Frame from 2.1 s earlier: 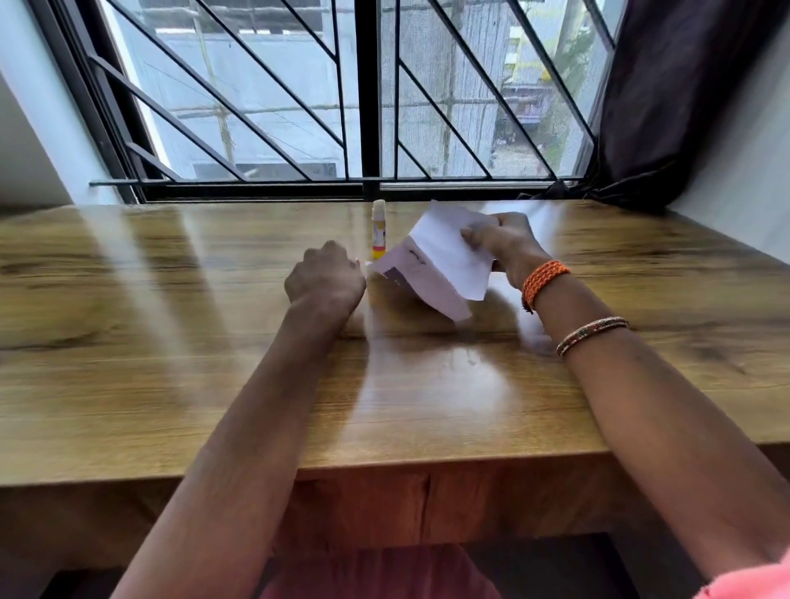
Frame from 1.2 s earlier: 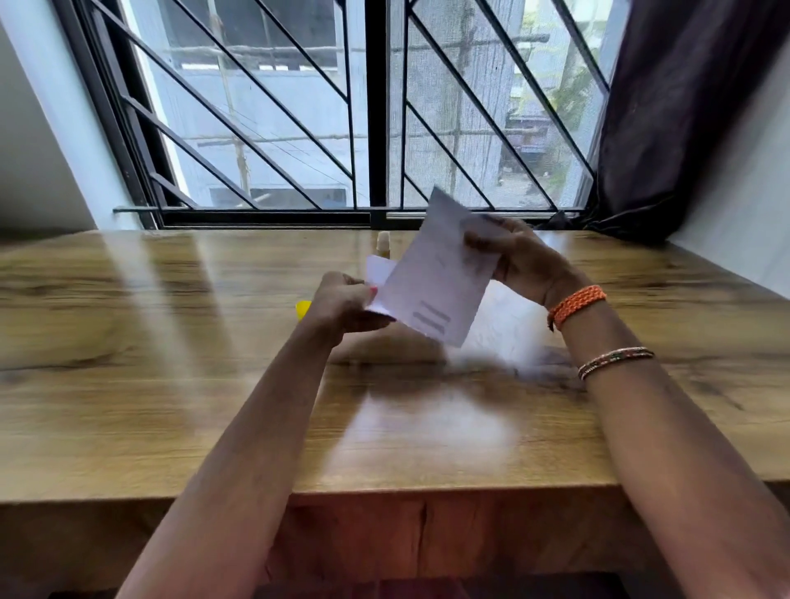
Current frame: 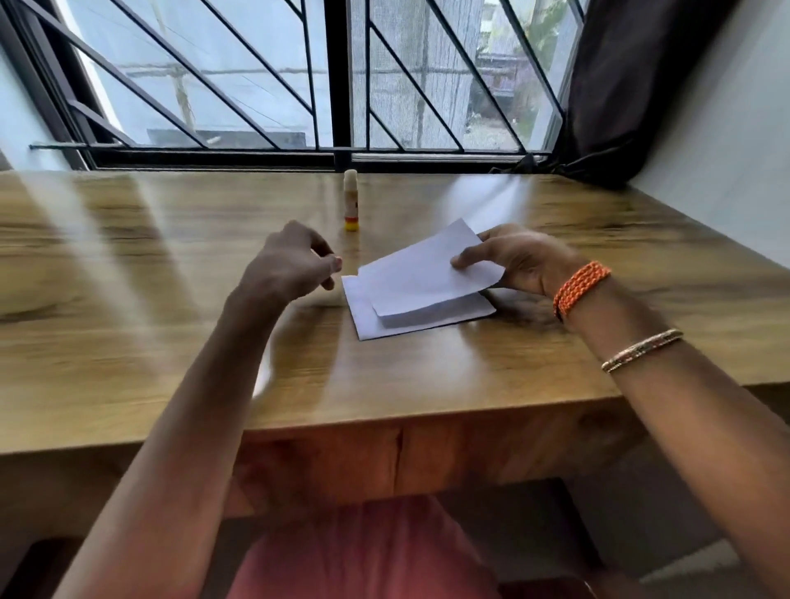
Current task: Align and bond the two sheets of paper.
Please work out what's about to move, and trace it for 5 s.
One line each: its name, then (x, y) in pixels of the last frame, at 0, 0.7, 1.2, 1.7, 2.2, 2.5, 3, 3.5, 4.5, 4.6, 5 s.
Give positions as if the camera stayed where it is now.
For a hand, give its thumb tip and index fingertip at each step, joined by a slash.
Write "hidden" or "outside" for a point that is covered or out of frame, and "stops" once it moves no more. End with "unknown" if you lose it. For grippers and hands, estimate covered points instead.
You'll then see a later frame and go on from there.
white paper sheet: (428, 270) (411, 287) (409, 288) (406, 290) (412, 290) (411, 295) (412, 303) (398, 307) (402, 284) (419, 285) (417, 299)
left hand: (341, 257)/(339, 267) (341, 291)/(330, 295) (338, 290)/(328, 298) (335, 286)/(327, 286) (373, 324)/(362, 286) (370, 327)/(365, 290) (369, 336)/(363, 298) (368, 339)/(345, 283) (427, 303)/(415, 279) (425, 296)/(414, 274) (373, 299)/(357, 278)
right hand: (452, 265)/(450, 257) (433, 273)/(439, 275) (432, 276)/(437, 274) (431, 276)/(435, 274) (431, 277)/(437, 272) (430, 282)/(436, 274) (463, 272)/(482, 228) (440, 324)/(435, 290) (423, 291)/(427, 263) (433, 298)/(436, 268) (466, 343)/(471, 301)

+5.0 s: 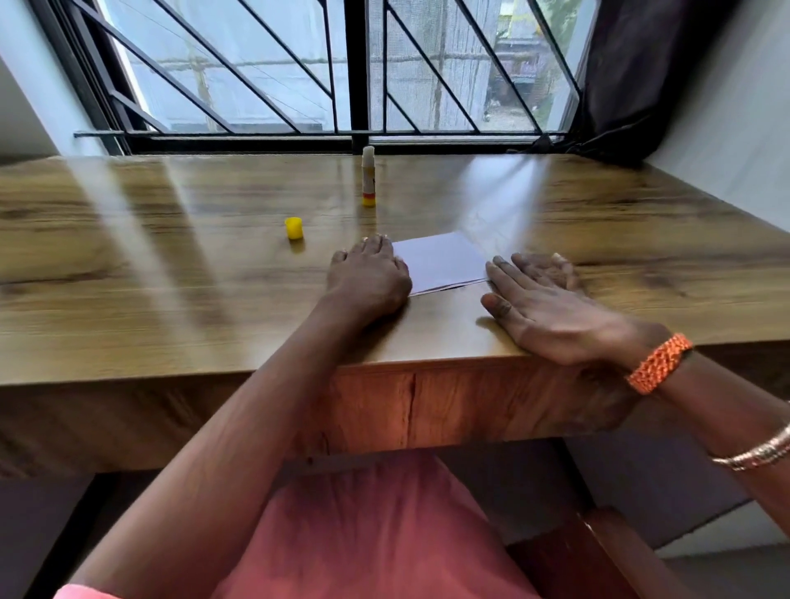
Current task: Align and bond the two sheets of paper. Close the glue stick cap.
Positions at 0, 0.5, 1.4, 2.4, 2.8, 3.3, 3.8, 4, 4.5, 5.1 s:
white paper sheet: (436, 261) (436, 275) (387, 233) (495, 213) (540, 263) (547, 271) (543, 275) (554, 276) stops
glue stick: (368, 175) (368, 175) (368, 175) (368, 175) (368, 175) (368, 175) (368, 175) (368, 175) (368, 175) (328, 123)
left hand: (394, 259)/(380, 241) (370, 248)/(357, 237) (315, 188)/(329, 162) (457, 245)/(454, 264) (519, 283)/(511, 307) (511, 295)/(514, 316) (520, 292)/(511, 321) (508, 251)/(469, 296) (320, 230)/(301, 209) (340, 145)/(347, 149)
right hand: (481, 296)/(487, 261) (403, 233)/(393, 233) (428, 191)/(425, 188) (539, 223)/(551, 208) (520, 269)/(589, 215) (569, 275)/(658, 232) (619, 276)/(671, 235) (602, 251)/(651, 225) (386, 178)/(408, 191) (334, 168)/(326, 167)

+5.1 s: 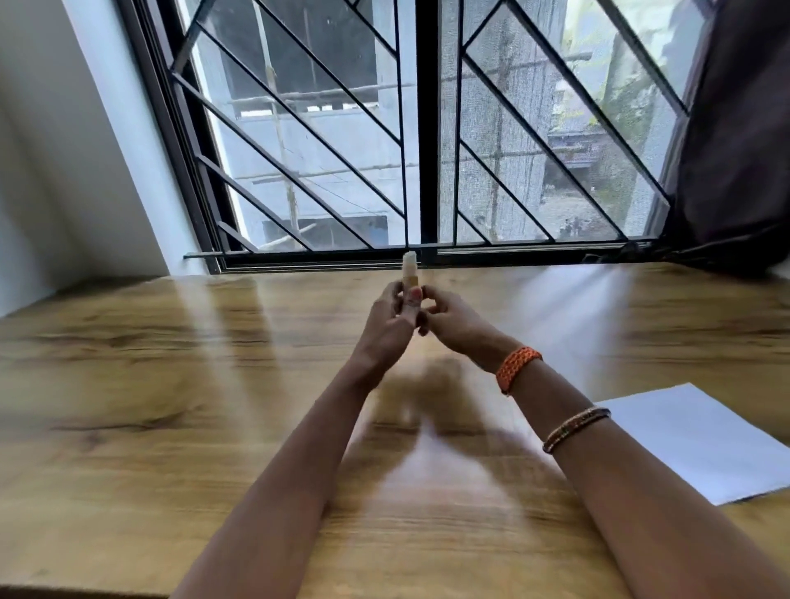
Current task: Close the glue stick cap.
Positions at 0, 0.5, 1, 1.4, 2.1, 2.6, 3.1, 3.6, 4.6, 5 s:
glue stick: (411, 282) (367, 272) (368, 282) (369, 275) (369, 273) (375, 279) (374, 284) (368, 271) (377, 283) (385, 281)
left hand: (419, 287)/(425, 287) (380, 260)/(393, 266) (377, 260)/(391, 283) (382, 263)/(395, 270) (397, 269)/(411, 267) (392, 270)/(401, 285) (380, 266)/(388, 277) (374, 258)/(391, 256) (380, 262)/(385, 269) (391, 267)/(403, 263)
right hand: (410, 307)/(402, 303) (401, 266)/(412, 278) (387, 292)/(398, 281) (399, 271)/(409, 278) (402, 267)/(415, 276) (409, 290)/(401, 283) (393, 290)/(407, 290) (388, 275)/(401, 280) (399, 293)/(404, 283) (409, 277)/(402, 284)

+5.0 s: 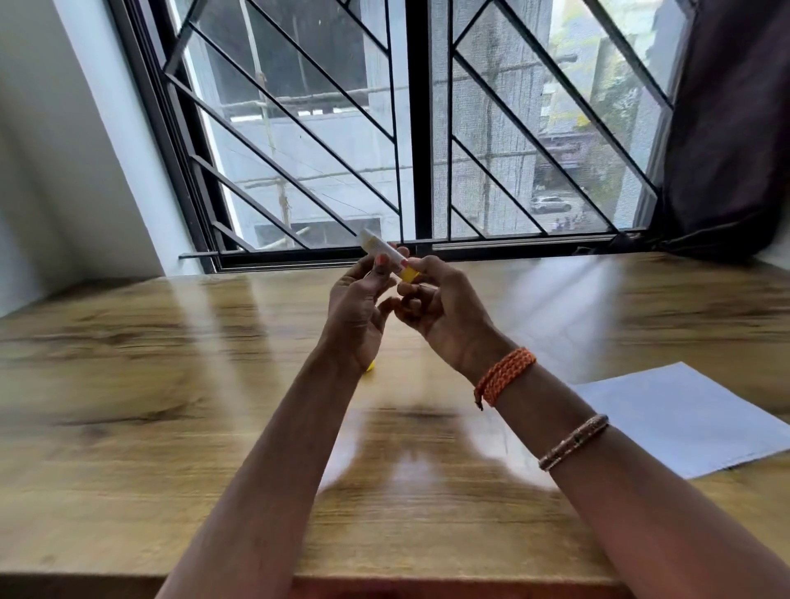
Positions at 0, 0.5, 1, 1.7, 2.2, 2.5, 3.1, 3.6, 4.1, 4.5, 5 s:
glue stick: (389, 256) (382, 261) (382, 279) (389, 268) (387, 270) (383, 265) (341, 276) (392, 290) (398, 303) (405, 308) (424, 315)
yellow glue stick cap: (370, 366) (370, 366) (370, 366) (370, 366) (370, 366) (370, 366) (370, 366) (419, 295) (421, 297) (426, 305) (442, 305)
left hand: (389, 255)/(400, 250) (383, 252)/(397, 267) (388, 264)/(392, 280) (394, 271)/(406, 270) (387, 251)/(396, 275) (394, 262)/(402, 260) (352, 260)/(352, 276) (400, 293)/(403, 282) (391, 311)/(406, 292) (395, 318)/(411, 303) (419, 324)/(433, 321)
right hand: (407, 264)/(401, 270) (395, 265)/(409, 271) (388, 277)/(404, 282) (407, 272)/(400, 277) (393, 276)/(406, 279) (405, 266)/(404, 271) (353, 353)/(368, 326) (406, 294)/(414, 297) (416, 304)/(424, 289) (426, 307)/(426, 306) (427, 302)/(438, 333)

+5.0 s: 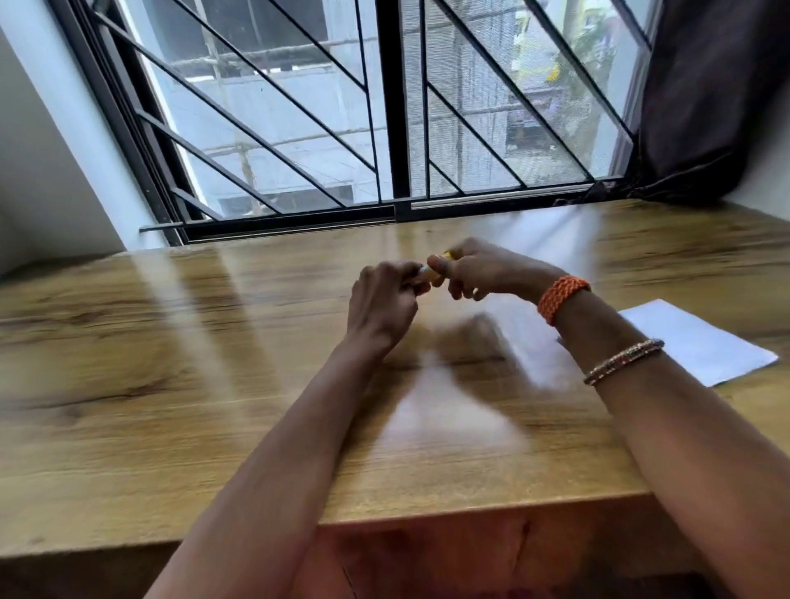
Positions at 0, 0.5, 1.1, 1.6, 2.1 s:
white paper sheet: (691, 343) (687, 379) (587, 313) (490, 234) (493, 221)
glue stick: (421, 275) (446, 306) (437, 293) (415, 240) (417, 276)
yellow glue stick cap: (443, 261) (456, 277) (451, 262) (418, 195) (419, 226)
left hand: (417, 284)/(431, 281) (455, 309)/(457, 303) (444, 294)/(447, 288) (416, 247)/(421, 239) (424, 277)/(428, 272)
right hand: (425, 262)/(436, 294) (566, 348)/(558, 345) (511, 269)/(507, 267) (506, 226)/(500, 225) (513, 235)/(507, 244)

